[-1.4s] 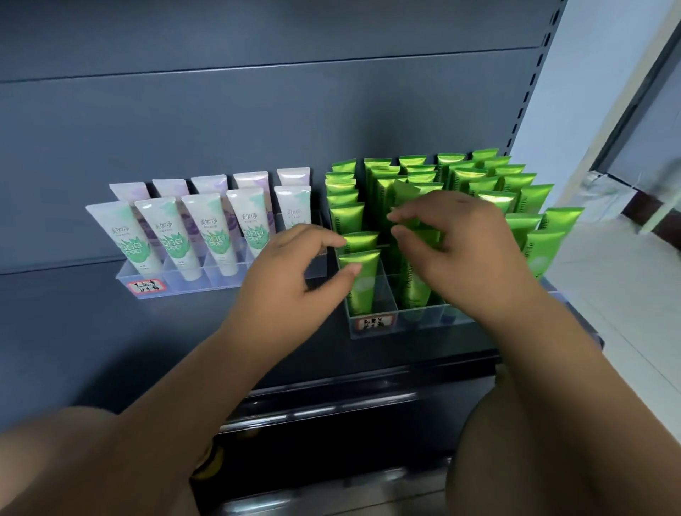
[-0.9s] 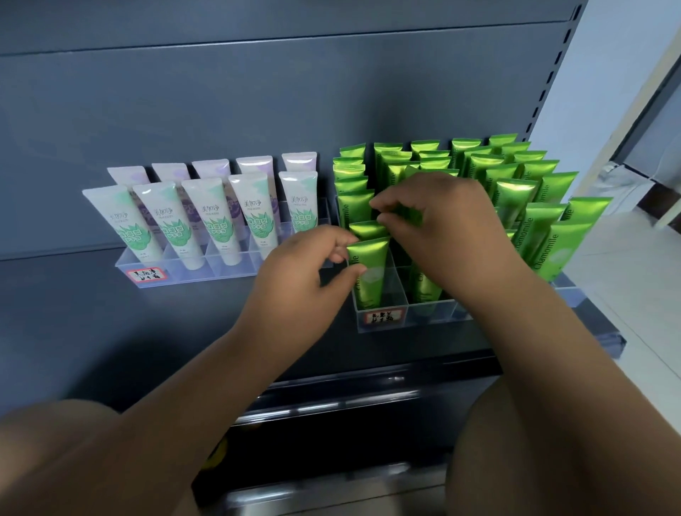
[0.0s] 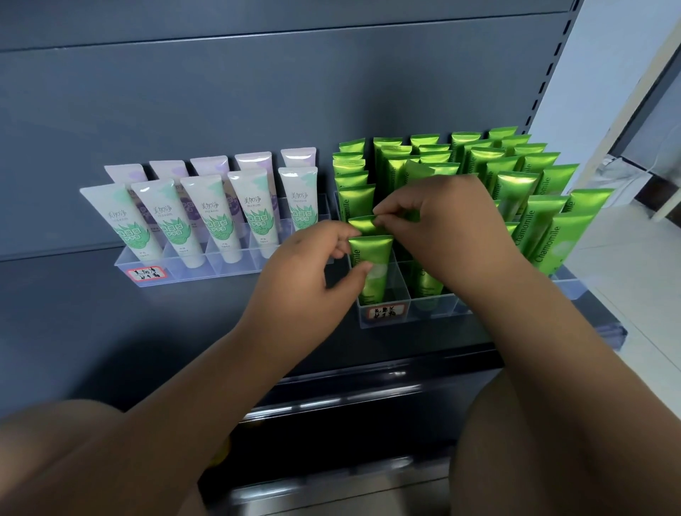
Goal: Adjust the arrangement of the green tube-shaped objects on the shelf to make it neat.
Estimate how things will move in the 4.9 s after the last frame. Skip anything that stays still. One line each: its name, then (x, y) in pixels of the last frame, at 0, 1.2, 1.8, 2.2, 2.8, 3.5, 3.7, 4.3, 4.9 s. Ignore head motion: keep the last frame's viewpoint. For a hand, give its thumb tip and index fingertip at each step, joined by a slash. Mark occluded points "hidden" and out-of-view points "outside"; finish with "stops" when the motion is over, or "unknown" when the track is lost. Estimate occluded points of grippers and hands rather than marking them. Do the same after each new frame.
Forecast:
green tube: (428, 279) (428, 279) (428, 279) (428, 279) (428, 279) (428, 279) (428, 279) (442, 262) (427, 265)
left hand: (367, 264)/(357, 233) (362, 261)/(353, 238) (367, 264)/(352, 237) (344, 267)/(319, 243) (340, 266)/(319, 231) (318, 235)/(313, 235) (310, 212)/(303, 203) (438, 233)/(431, 215) (416, 225)/(425, 232)
right hand: (382, 212)/(377, 214) (380, 206)/(384, 206) (389, 173)/(386, 177) (351, 113)/(337, 113) (347, 131)/(338, 141) (360, 103)/(386, 119) (421, 152)/(421, 147) (466, 233)/(460, 219) (446, 225)/(444, 231)

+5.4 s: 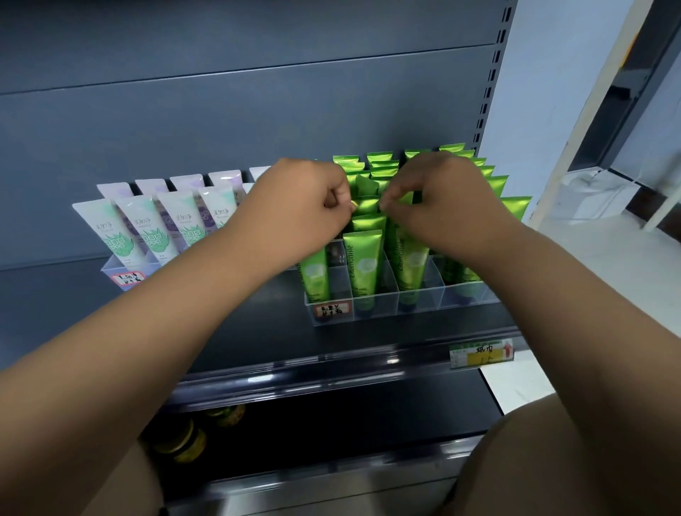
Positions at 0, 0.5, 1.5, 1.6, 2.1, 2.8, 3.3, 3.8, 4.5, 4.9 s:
left hand: (349, 203)/(345, 207) (364, 213)/(368, 214) (341, 215)/(352, 215) (339, 213)/(352, 216) (347, 192)/(348, 193) (352, 201)/(354, 198) (340, 199)/(343, 200) (341, 198)/(343, 202) (345, 203)/(347, 201) (335, 196)/(339, 198)
right hand: (387, 197)/(385, 204) (385, 206)/(378, 209) (378, 200)/(380, 210) (378, 200)/(381, 211) (401, 186)/(376, 191) (378, 185)/(376, 189) (363, 196)/(361, 196) (364, 199)/(362, 201) (362, 198)/(361, 199) (358, 190)/(353, 191)

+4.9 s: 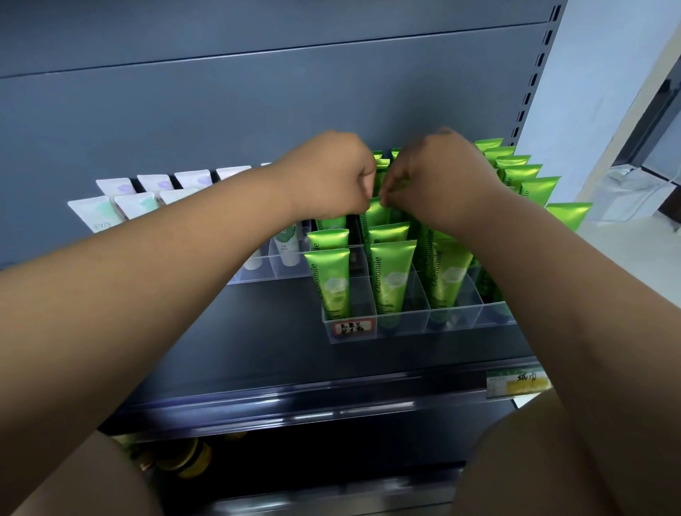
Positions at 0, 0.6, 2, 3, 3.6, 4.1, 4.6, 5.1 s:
left hand: (359, 198)/(364, 200) (369, 197)/(371, 196) (376, 183)/(379, 175) (372, 168)/(366, 173) (363, 161)/(368, 166) (362, 168)/(365, 161) (356, 169)/(361, 171) (351, 167)/(355, 169)
right hand: (385, 192)/(380, 192) (386, 199)/(378, 191) (393, 167)/(388, 176) (380, 173)/(380, 181) (384, 171)/(375, 178) (403, 146)/(398, 151) (393, 154)/(394, 161) (389, 157)/(385, 163)

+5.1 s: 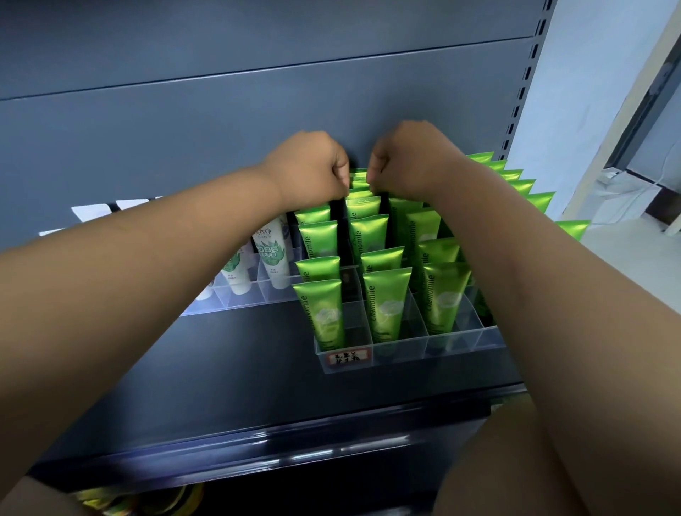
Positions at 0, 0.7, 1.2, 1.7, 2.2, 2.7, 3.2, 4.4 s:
left hand: (340, 187)/(344, 189) (348, 170)/(353, 171) (347, 178)/(349, 182) (339, 161)/(344, 166) (344, 160)/(345, 164) (341, 160)/(342, 163) (343, 161)/(344, 167) (352, 179)/(346, 186)
right hand: (379, 176)/(375, 181) (369, 173)/(367, 166) (369, 180)/(372, 168) (376, 165)/(369, 166) (365, 159)/(368, 165) (367, 162)/(365, 169) (370, 176)/(362, 177) (358, 182)/(357, 176)

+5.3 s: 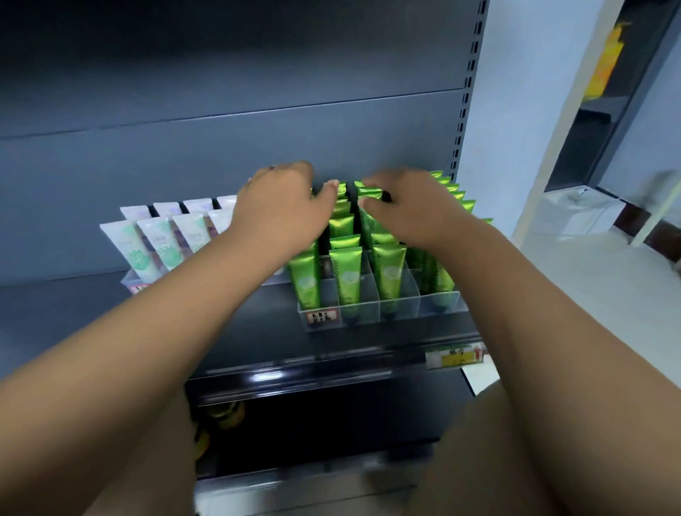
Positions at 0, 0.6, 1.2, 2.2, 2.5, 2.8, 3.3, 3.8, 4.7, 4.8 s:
left hand: (333, 178)/(309, 182) (392, 241)/(391, 227) (381, 244)/(383, 246) (355, 201)/(365, 203) (368, 201)/(372, 205) (371, 207)/(369, 209) (365, 214)/(367, 218) (359, 206)/(365, 210) (354, 195)/(363, 194) (355, 199)/(362, 197)
right hand: (360, 198)/(363, 184) (413, 239)/(406, 239) (405, 240)/(401, 246) (418, 203)/(409, 207) (408, 197)/(400, 202) (402, 203)/(395, 208) (393, 204)/(390, 211) (392, 203)/(389, 210) (379, 191)/(383, 202) (380, 191)/(386, 203)

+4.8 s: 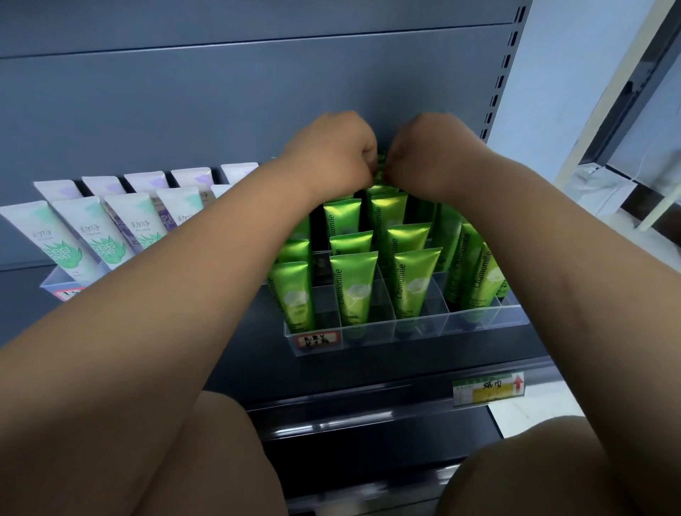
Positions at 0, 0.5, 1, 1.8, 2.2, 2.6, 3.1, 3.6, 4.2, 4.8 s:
left hand: (360, 176)/(370, 174) (362, 186)/(370, 188) (352, 161)/(374, 167) (364, 164)/(370, 169) (374, 167)/(376, 177) (360, 170)/(370, 175) (365, 166)/(368, 171) (362, 121)/(342, 124) (364, 128)/(362, 134) (373, 140)/(362, 130)
right hand: (395, 166)/(401, 182) (396, 173)/(375, 182) (417, 165)/(379, 176) (400, 143)/(399, 152) (396, 151)/(398, 160) (393, 156)/(391, 165) (394, 150)/(397, 161) (382, 155)/(389, 163) (417, 131)/(424, 153) (386, 132)/(378, 128)

